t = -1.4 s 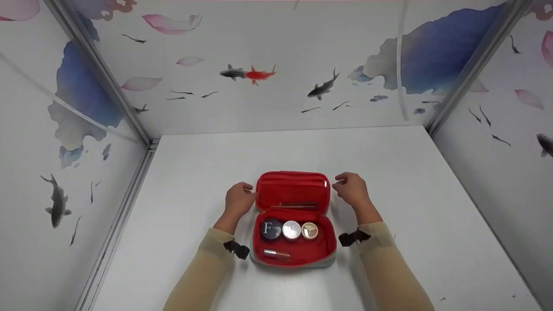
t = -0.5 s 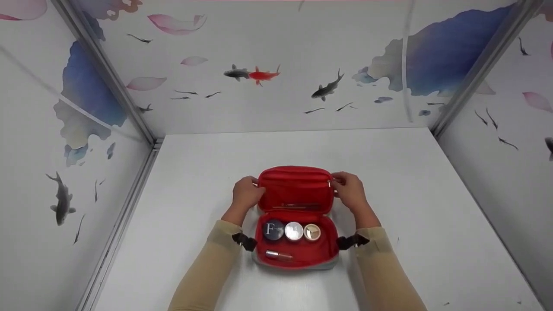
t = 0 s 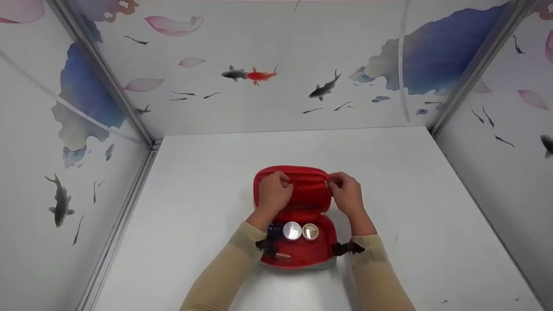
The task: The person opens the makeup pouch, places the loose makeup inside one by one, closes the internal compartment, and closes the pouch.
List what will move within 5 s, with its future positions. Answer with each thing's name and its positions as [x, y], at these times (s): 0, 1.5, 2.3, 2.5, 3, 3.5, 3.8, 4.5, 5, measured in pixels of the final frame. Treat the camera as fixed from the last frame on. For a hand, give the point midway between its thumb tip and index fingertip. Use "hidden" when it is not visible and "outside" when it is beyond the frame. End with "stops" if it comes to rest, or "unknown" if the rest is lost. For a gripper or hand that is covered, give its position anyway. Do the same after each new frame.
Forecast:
left hand: [294, 182] [331, 188] [325, 192] [324, 192] [320, 193] [316, 194] [314, 193] [305, 193] [302, 193]

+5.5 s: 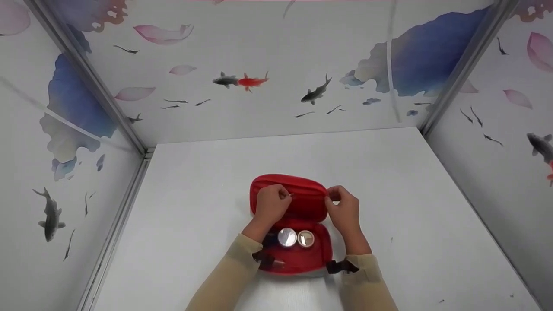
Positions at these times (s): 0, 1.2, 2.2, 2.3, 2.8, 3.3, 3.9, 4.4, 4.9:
left hand: [293, 197] [283, 197] [273, 195] [271, 195] [265, 195] [261, 194] [259, 193] [255, 192] [258, 188]

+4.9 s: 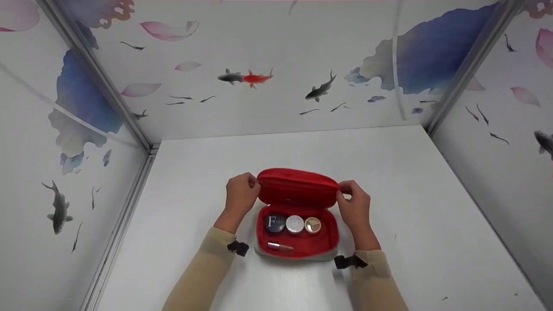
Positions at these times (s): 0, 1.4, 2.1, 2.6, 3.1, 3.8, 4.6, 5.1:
light blue makeup pouch with red lining: [296, 215] [298, 231] [301, 232] [302, 232] [302, 231] [296, 217] stops
left hand: [262, 185] [295, 207] [302, 217] [303, 217] [302, 216] [301, 203] stops
right hand: [341, 189] [338, 240] [340, 239] [335, 207] [329, 209] [330, 197] [333, 195] [335, 196]

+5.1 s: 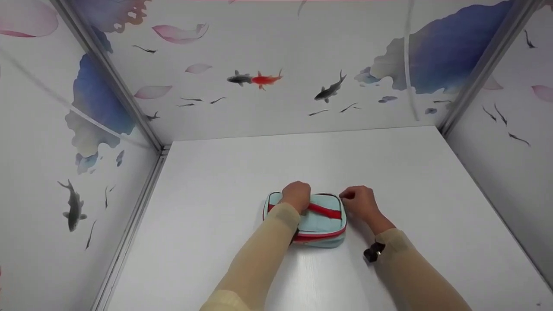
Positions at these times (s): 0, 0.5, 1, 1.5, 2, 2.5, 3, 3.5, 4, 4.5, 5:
right hand: [344, 198] [346, 198] [346, 199] [347, 200] [347, 201] [350, 203] [350, 204] [351, 205] stops

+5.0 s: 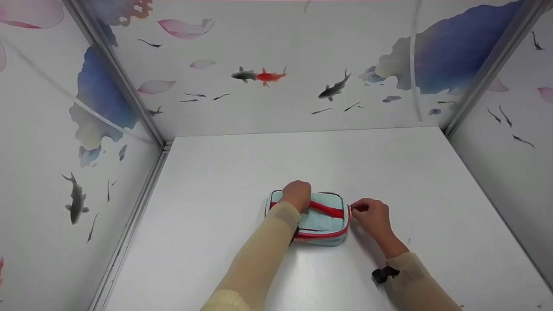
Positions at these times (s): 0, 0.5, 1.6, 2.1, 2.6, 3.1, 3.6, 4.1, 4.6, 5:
right hand: [355, 208] [355, 209] [354, 209] [351, 199] [351, 198] [353, 201] [353, 202] [355, 206] stops

